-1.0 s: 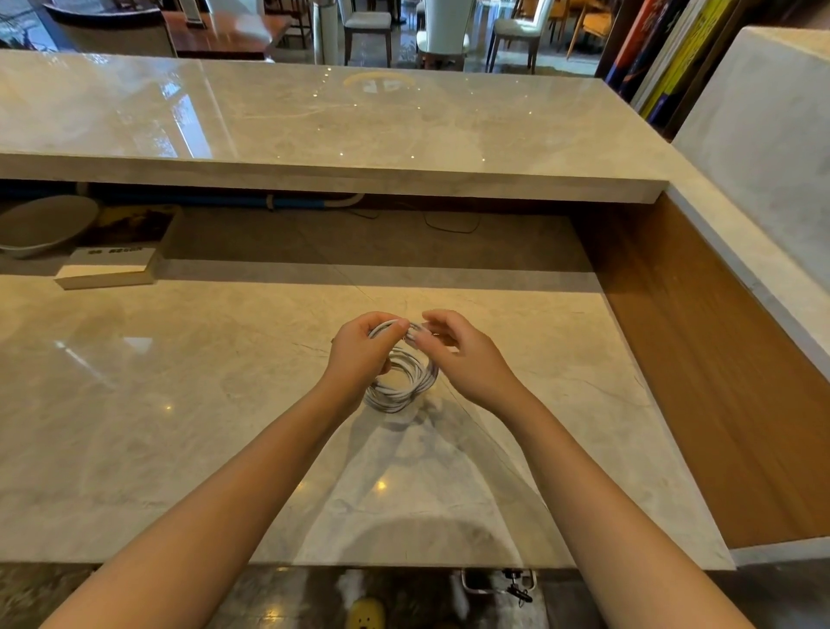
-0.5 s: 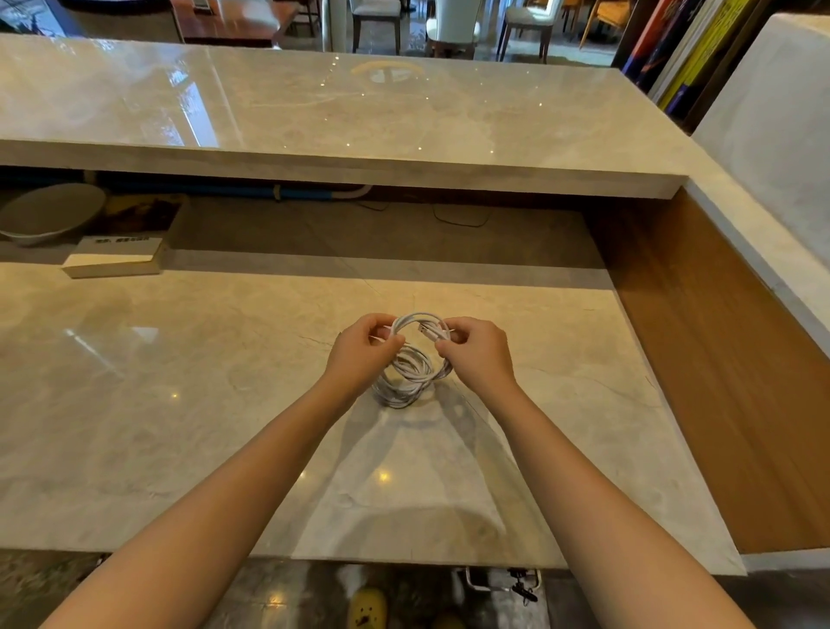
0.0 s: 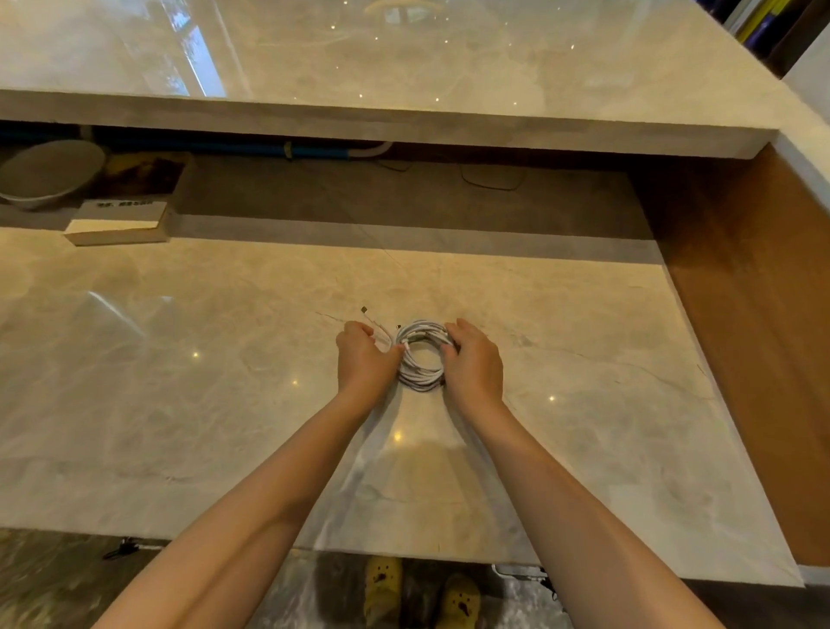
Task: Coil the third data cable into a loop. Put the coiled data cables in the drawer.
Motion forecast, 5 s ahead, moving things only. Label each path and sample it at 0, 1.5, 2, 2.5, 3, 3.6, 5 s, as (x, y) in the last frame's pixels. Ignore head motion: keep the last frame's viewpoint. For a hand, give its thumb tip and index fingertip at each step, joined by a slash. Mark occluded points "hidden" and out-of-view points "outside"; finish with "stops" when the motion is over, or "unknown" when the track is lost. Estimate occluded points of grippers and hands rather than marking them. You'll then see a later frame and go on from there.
coiled white data cables: (421, 355) (448, 338) (465, 400) (553, 628) outside outside outside
wooden drawer with metal handle: hidden hidden hidden (536, 569) (536, 569) (539, 569) outside
left hand: (402, 338)/(372, 329) (426, 300)/(444, 308) (457, 327)/(468, 323) (499, 439)/(494, 433) (502, 509)/(499, 516) (491, 484)/(492, 490) (512, 594)/(506, 588)
right hand: (445, 344)/(441, 327) (457, 338)/(448, 316) (476, 376)/(468, 347) (516, 477)/(499, 455) (577, 550)/(564, 516) (555, 572)/(543, 560) outside

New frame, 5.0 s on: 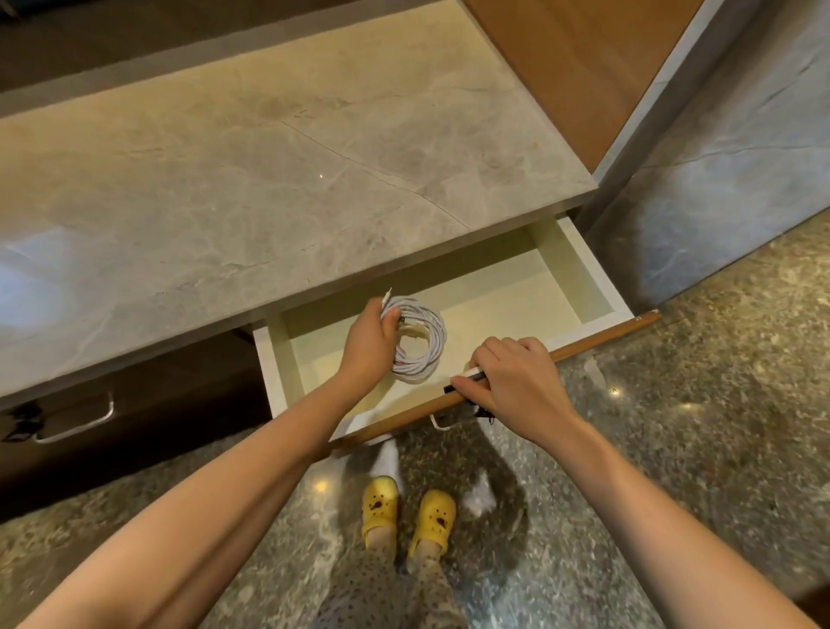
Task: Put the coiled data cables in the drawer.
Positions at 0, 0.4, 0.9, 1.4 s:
coiled white data cables: (411, 338) (427, 354) (420, 308) (420, 308)
wooden drawer with metal handle: (454, 359) (459, 359) (447, 342) (431, 311)
left hand: (395, 303)/(396, 308) (407, 333)/(390, 326) (426, 395)/(434, 360) (408, 321)/(403, 278)
right hand: (454, 373)/(482, 374) (454, 378)/(482, 380) (448, 336)/(458, 338) (454, 350)/(443, 339)

